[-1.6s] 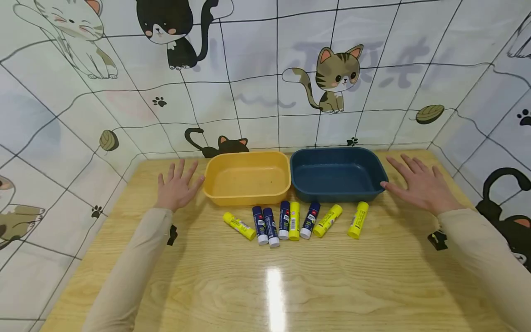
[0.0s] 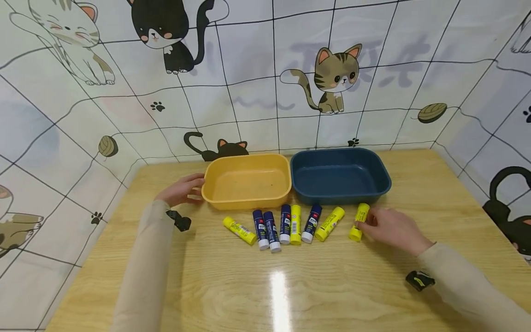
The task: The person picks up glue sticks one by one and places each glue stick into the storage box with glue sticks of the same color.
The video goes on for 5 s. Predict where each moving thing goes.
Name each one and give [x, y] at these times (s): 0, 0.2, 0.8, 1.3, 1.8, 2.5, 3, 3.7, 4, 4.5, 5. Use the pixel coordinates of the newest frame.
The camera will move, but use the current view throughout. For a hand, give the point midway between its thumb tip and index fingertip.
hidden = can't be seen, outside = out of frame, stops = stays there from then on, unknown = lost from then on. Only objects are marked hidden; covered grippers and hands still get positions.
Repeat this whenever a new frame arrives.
yellow glue stick: [359, 222] [359, 222] [358, 222] [358, 222] [358, 222] [358, 222] [358, 222] [356, 221] [360, 224] [357, 223] [357, 204]
left hand: [210, 179] [210, 177] [212, 172] [214, 165] stops
right hand: [367, 229] [366, 229] [365, 228] [365, 228] [365, 228] [365, 228] [365, 227] [363, 225] [364, 226] [360, 223] [360, 205]

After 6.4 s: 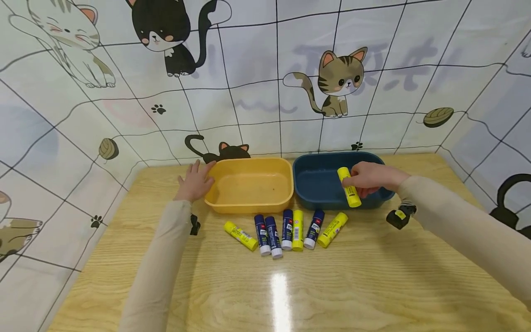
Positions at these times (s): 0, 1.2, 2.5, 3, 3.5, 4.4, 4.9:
yellow glue stick: [349, 187] [344, 184] [303, 185] stops
right hand: [350, 187] [347, 186] [325, 187] [330, 217] [341, 231] [343, 232] [343, 237]

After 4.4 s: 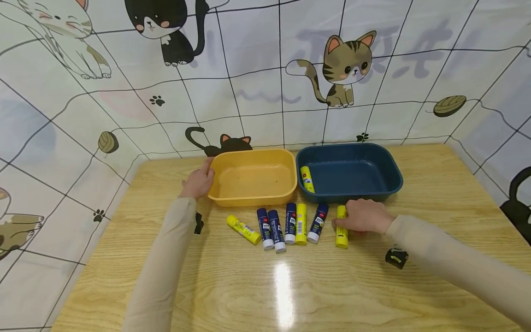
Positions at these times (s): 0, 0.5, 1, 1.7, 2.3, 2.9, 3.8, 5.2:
yellow glue stick: [342, 227] [345, 230] [345, 210] [344, 184] [344, 168] [350, 164] [323, 177] [314, 177]
right hand: [347, 226] [348, 230] [350, 213] [346, 187] [346, 170] [352, 164] [326, 176] [334, 179]

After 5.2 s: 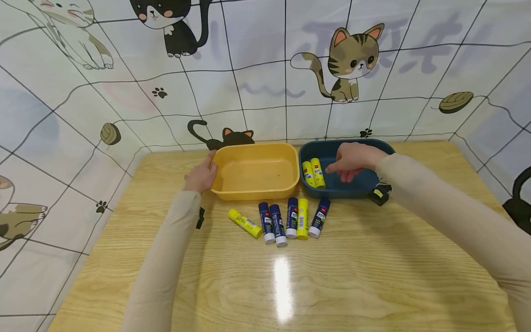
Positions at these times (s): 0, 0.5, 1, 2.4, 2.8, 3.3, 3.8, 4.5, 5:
dark blue glue stick with white base: [319, 218] [319, 218] [319, 218] [318, 220] [312, 215] [301, 198] [293, 179] [276, 164] [278, 165]
right hand: [337, 175] [335, 207] [327, 221] [323, 223] [316, 218] [304, 201] [296, 181] [278, 164] [278, 164]

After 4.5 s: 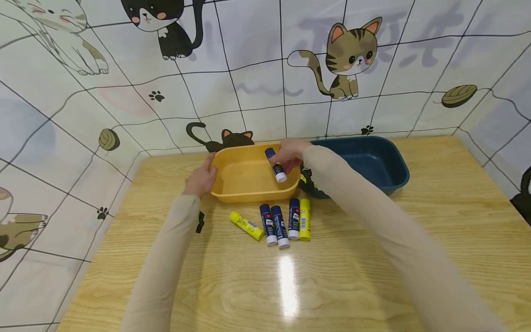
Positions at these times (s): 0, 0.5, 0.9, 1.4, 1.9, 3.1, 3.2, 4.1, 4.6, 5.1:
right hand: [279, 165] [278, 164] [276, 170] [273, 169] [277, 173] [300, 207] [301, 212] [311, 219] [313, 221] [313, 224]

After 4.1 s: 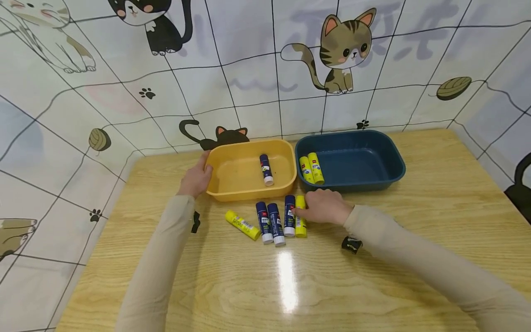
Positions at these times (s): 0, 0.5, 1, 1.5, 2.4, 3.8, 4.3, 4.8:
yellow glue stick: [301, 217] [305, 217] [306, 221] [307, 222] [320, 201] [327, 157] [328, 154] [323, 161]
right hand: [307, 215] [309, 217] [309, 220] [310, 220] [325, 200] [329, 154] [330, 152] [326, 158]

